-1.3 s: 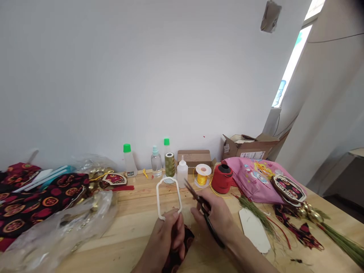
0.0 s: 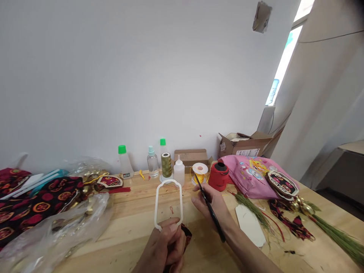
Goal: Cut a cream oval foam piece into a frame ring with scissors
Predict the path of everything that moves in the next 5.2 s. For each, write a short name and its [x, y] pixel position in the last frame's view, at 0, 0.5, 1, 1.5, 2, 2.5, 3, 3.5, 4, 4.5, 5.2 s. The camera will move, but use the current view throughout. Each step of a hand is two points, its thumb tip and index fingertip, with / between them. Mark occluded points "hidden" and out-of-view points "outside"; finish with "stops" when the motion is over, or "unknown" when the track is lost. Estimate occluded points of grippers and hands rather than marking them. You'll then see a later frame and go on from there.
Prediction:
cream oval frame ring: [169, 206] [171, 207] [164, 206] [154, 203] [157, 207] [156, 206] [163, 210] [154, 207] [159, 206] [152, 206] [154, 205]
black-handled scissors: [206, 199] [201, 201] [200, 202] [190, 211] [197, 204] [192, 212] [201, 202] [189, 212] stops
left hand: [178, 221]/[177, 247] [181, 219]/[179, 247] [177, 212]/[177, 240] [169, 208]/[170, 230] [176, 212]/[181, 240] [174, 210]/[177, 236] [180, 215]/[186, 248] [174, 211]/[179, 236] [177, 213]/[180, 247] [170, 209]/[175, 241] [169, 209]/[171, 239]
right hand: [193, 200]/[195, 192] [186, 221]/[184, 196] [192, 208]/[188, 197] [194, 221]/[189, 212] [200, 210]/[196, 205] [198, 219]/[194, 214] [203, 207]/[200, 200] [191, 222]/[190, 214] [197, 217]/[194, 213] [195, 221]/[191, 215] [195, 223]/[190, 215]

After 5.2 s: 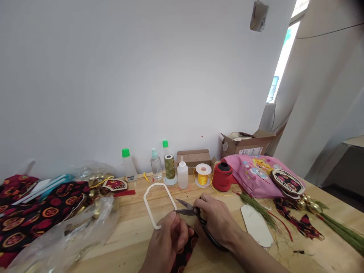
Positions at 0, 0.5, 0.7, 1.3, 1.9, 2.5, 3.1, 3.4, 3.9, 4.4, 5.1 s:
cream oval frame ring: [160, 206] [163, 207] [161, 207] [165, 207] [162, 206] [173, 211] [167, 208] [169, 210] [173, 213] [177, 208] [173, 199]
black-handled scissors: [197, 212] [201, 207] [196, 213] [204, 202] [201, 206] [206, 201] [198, 210] [204, 200] [202, 205] [204, 197] [198, 193]
left hand: [176, 210]/[179, 240] [180, 212]/[184, 246] [179, 212]/[182, 244] [183, 214]/[185, 249] [181, 212]/[183, 248] [186, 216]/[186, 250] [182, 213]/[180, 247] [186, 214]/[185, 252] [189, 217]/[189, 253] [185, 220]/[178, 246] [183, 209]/[189, 220]
right hand: [202, 223]/[196, 215] [207, 216]/[201, 210] [201, 225]/[196, 217] [208, 209]/[205, 203] [207, 212]/[203, 206] [209, 211]/[205, 206] [205, 215]/[199, 211] [209, 207]/[205, 200] [207, 211]/[203, 208] [192, 204]/[188, 190] [185, 205]/[185, 188]

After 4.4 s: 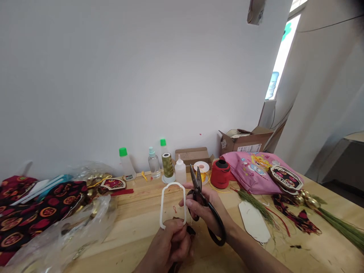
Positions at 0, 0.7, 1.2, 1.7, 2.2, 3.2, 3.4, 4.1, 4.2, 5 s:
cream oval frame ring: [173, 206] [169, 197] [176, 193] [177, 192] [178, 192] [179, 193] [177, 195] [179, 195] [179, 194] [171, 197]
left hand: [181, 218]/[173, 244] [179, 207]/[185, 218] [181, 213]/[187, 213] [177, 209]/[184, 214] [175, 207]/[185, 213] [174, 208]/[177, 229] [172, 207]/[174, 231] [171, 206]/[174, 233] [172, 208]/[175, 233] [175, 212]/[179, 234]
right hand: [187, 202]/[183, 188] [180, 203]/[182, 186] [184, 195]/[189, 185] [183, 197]/[191, 197] [184, 197]/[192, 197] [185, 199]/[193, 198] [181, 205]/[190, 202] [183, 204]/[190, 198] [184, 202]/[191, 196] [187, 197]/[188, 190]

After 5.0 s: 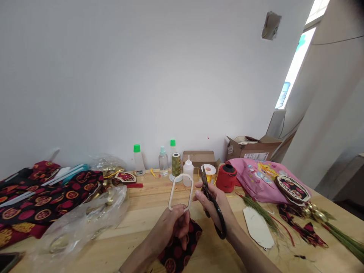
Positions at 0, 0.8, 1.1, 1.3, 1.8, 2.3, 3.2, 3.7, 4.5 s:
cream oval frame ring: [181, 193] [162, 194] [161, 194] [160, 196] [158, 195] [159, 196] [157, 195] [158, 195] [161, 196]
black-handled scissors: [207, 192] [198, 199] [196, 202] [196, 202] [195, 205] [195, 203] [193, 204] [197, 202] [194, 204]
left hand: [184, 206]/[187, 227] [176, 199]/[177, 213] [175, 199]/[174, 213] [179, 202]/[179, 217] [175, 199]/[175, 212] [175, 199]/[176, 213] [173, 199]/[174, 211] [175, 199]/[176, 216] [176, 201]/[176, 217]
right hand: [196, 194]/[196, 188] [201, 210]/[192, 199] [199, 210]/[193, 201] [202, 208]/[197, 200] [200, 212]/[194, 204] [201, 211]/[195, 203] [199, 211]/[193, 206] [203, 207]/[197, 201] [201, 211]/[195, 205]

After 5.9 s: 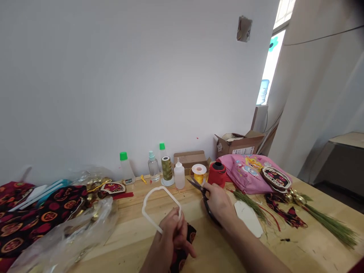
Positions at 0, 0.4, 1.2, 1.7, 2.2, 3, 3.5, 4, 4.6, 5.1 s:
cream oval frame ring: [162, 210] [162, 205] [170, 205] [172, 205] [167, 204] [172, 210] [172, 212] [176, 209] [179, 209] [172, 217]
black-handled scissors: [204, 192] [193, 198] [194, 197] [195, 194] [193, 199] [198, 195] [198, 195] [201, 192] [202, 192] [195, 202]
left hand: [178, 210]/[180, 230] [176, 209]/[183, 225] [182, 215]/[180, 234] [182, 227]/[183, 235] [180, 212]/[177, 231] [185, 218]/[181, 239] [185, 225]/[184, 239] [189, 223]/[188, 237] [175, 206]/[182, 206] [164, 199]/[171, 209]
right hand: [206, 197]/[199, 195] [180, 208]/[179, 191] [180, 207]/[181, 193] [181, 206]/[183, 194] [181, 206]/[181, 194] [182, 204]/[183, 189] [183, 201]/[184, 191] [187, 197]/[188, 187] [188, 198]/[188, 187] [184, 207]/[181, 197]

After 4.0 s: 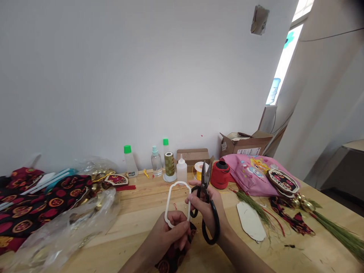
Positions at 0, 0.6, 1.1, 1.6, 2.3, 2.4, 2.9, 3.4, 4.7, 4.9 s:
cream oval frame ring: [178, 206] [180, 206] [174, 213] [172, 214] [172, 201] [170, 203] [168, 200] [155, 199] [152, 201] [152, 201]
black-handled scissors: [204, 190] [204, 190] [197, 200] [199, 197] [203, 192] [201, 193] [200, 193] [193, 198] [190, 205] [191, 204]
left hand: [190, 221]/[189, 235] [176, 203]/[184, 203] [166, 195]/[172, 205] [167, 195]/[175, 204] [179, 201]/[188, 192] [176, 200]/[188, 195] [184, 206]/[187, 216] [173, 203]/[173, 220] [171, 203]/[169, 220] [170, 204]/[170, 218]
right hand: [189, 195]/[190, 184] [190, 196]/[190, 184] [185, 204]/[183, 194] [185, 201]/[186, 191] [187, 195]/[193, 187] [185, 198]/[190, 188] [185, 199]/[191, 190] [189, 206]/[185, 196] [195, 211]/[188, 205] [195, 212]/[189, 205]

